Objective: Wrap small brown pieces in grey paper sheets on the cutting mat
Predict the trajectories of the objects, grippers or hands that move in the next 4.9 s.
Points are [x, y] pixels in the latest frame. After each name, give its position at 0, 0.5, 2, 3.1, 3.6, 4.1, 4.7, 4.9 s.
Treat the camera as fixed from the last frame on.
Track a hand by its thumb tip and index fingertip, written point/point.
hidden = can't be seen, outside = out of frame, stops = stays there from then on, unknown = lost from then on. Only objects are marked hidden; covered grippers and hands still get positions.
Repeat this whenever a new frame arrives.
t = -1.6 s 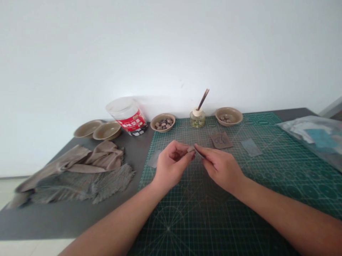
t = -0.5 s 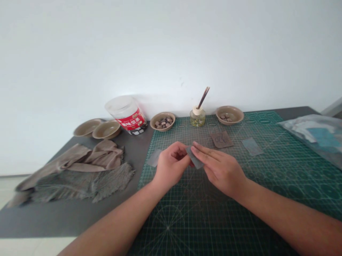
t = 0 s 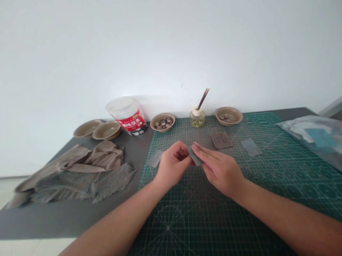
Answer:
grey sandpaper sheet: [195, 156] [200, 164] [196, 164] stops
small brown piece: hidden [189, 148] [197, 164] [198, 162] [200, 158] [200, 166] [202, 163] [198, 161]
left hand: [196, 154]/[190, 158] [192, 151]/[189, 149] [199, 172]/[195, 160] [200, 174]/[196, 158] stops
right hand: [206, 160]/[191, 147] [205, 155]/[203, 142] [201, 167]/[203, 170] [201, 168]/[201, 170] [201, 162]/[200, 164] [200, 170]/[202, 172] [202, 168]/[201, 170] [202, 166]/[202, 168]

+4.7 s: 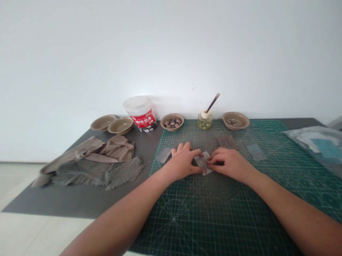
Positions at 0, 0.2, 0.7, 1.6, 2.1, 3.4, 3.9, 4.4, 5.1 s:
grey sandpaper sheet: [203, 162] [202, 162] [202, 163] [205, 164] [206, 161] [210, 157] [199, 148] [188, 140] [188, 140]
grey sandpaper sheet: [164, 155] [164, 155] [164, 155] [164, 155] [164, 155] hidden hidden [168, 165] [172, 150]
small brown piece: [208, 163] [203, 160] [203, 160] [204, 154] [197, 149] [184, 140] [168, 131] [165, 129] [165, 129]
left hand: [207, 173]/[203, 157] [206, 173]/[202, 157] [206, 172]/[202, 157] [205, 167]/[206, 154] [197, 151]/[196, 151] [184, 141]/[183, 140] [170, 133]/[166, 134] [167, 130]/[163, 132] [168, 130]/[164, 130]
right hand: [207, 167]/[207, 169] [207, 165]/[207, 167] [206, 166]/[206, 167] [204, 160]/[206, 156] [205, 172]/[207, 156] [208, 163]/[209, 161] [184, 143]/[183, 140] [167, 166]/[170, 160] [176, 152]/[178, 152]

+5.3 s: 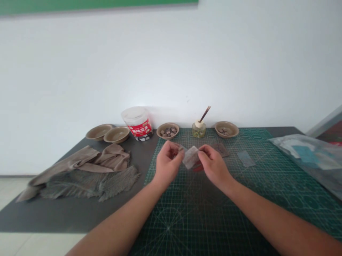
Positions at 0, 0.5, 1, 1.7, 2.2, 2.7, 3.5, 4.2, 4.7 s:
grey sandpaper sheet: [191, 157] [215, 159] [216, 149] [213, 154] [211, 158] [211, 159] [211, 159] [212, 161] [209, 158]
small brown piece: [181, 149] [202, 157] [203, 155] [202, 157] [201, 158] [200, 160] [202, 160] [201, 161] [198, 156]
left hand: [183, 151]/[179, 154] [204, 160]/[201, 160] [204, 158]/[201, 156] [207, 163]/[202, 159] [204, 165]/[203, 161] [204, 166]/[203, 160] [205, 167]/[202, 165] [206, 168]/[204, 161] [201, 160]/[199, 158]
right hand: [196, 152]/[196, 156] [211, 155]/[210, 157] [209, 152]/[211, 151] [205, 159]/[204, 159] [206, 162]/[202, 161] [206, 164]/[201, 162] [206, 164]/[200, 160] [207, 166]/[203, 164] [206, 163]/[198, 156]

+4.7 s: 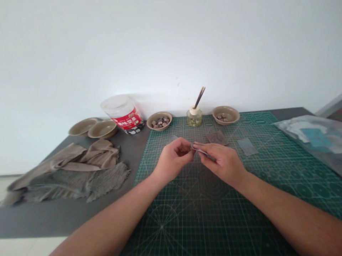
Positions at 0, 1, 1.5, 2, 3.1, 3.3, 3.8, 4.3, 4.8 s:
grey sandpaper sheet: [203, 152] [202, 146] [194, 155] [207, 147] [196, 155] [195, 156] [196, 152] [200, 149] [196, 152]
left hand: [196, 153]/[193, 151] [194, 150]/[189, 151] [194, 154]/[187, 155] [194, 153]/[194, 146] [193, 154]/[192, 156] [193, 155]/[192, 157] [194, 152]/[187, 154] stops
right hand: [201, 156]/[191, 149] [205, 149]/[196, 141] [200, 157]/[191, 148] [205, 148]/[198, 142] [200, 158]/[190, 151] [201, 156]/[191, 149] [201, 157]/[189, 149] [204, 152]/[195, 143] [201, 155]/[192, 146]

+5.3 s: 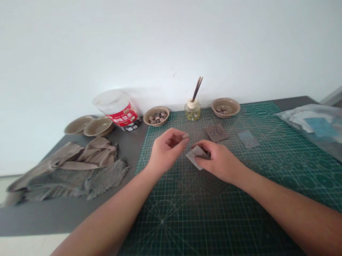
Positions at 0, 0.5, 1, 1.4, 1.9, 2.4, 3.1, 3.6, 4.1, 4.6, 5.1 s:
grey sandpaper sheet: [196, 156] [198, 158] [199, 162] [197, 162] [195, 161] [194, 160] [197, 162] [197, 161] [199, 156] [198, 156] [207, 144]
small brown piece: [185, 137] [197, 148] [203, 160] [202, 159] [198, 163] [197, 160] [200, 157] [193, 148] [183, 140] [185, 141] [192, 145]
left hand: [189, 141]/[186, 139] [197, 148]/[196, 151] [196, 164]/[200, 160] [195, 161]/[202, 155] [192, 160]/[200, 156] [190, 160]/[196, 154] [191, 160]/[195, 155] [193, 150]/[194, 150] [184, 143]/[184, 142] [186, 144]/[186, 142] [194, 148]/[191, 148]
right hand: [195, 160]/[193, 153] [201, 152]/[195, 147] [209, 166]/[204, 165] [203, 165]/[203, 167] [200, 166]/[199, 170] [200, 166]/[200, 168] [200, 164]/[201, 167] [196, 164]/[200, 146] [201, 161]/[198, 155] [197, 159]/[199, 159] [200, 149]/[203, 149]

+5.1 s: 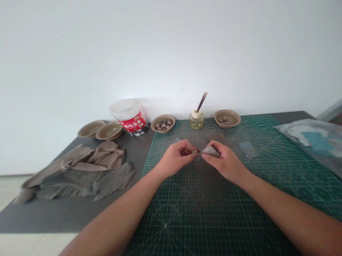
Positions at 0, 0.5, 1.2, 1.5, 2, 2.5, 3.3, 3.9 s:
grey sandpaper sheet: [211, 151] [211, 149] [207, 155] [208, 156] [207, 157] [212, 151] [204, 158] [206, 156]
left hand: [198, 154]/[195, 154] [201, 159]/[197, 155] [202, 162]/[199, 156] [202, 164]/[201, 157] [202, 164]/[202, 158] [199, 157]/[196, 152] [195, 156]/[194, 156] [199, 154]/[195, 155]
right hand: [203, 155]/[207, 156] [204, 153]/[206, 155] [204, 160]/[198, 158] [204, 160]/[199, 158] [204, 162]/[197, 159] [208, 154]/[202, 150] [203, 159]/[194, 151] [203, 157]/[196, 150]

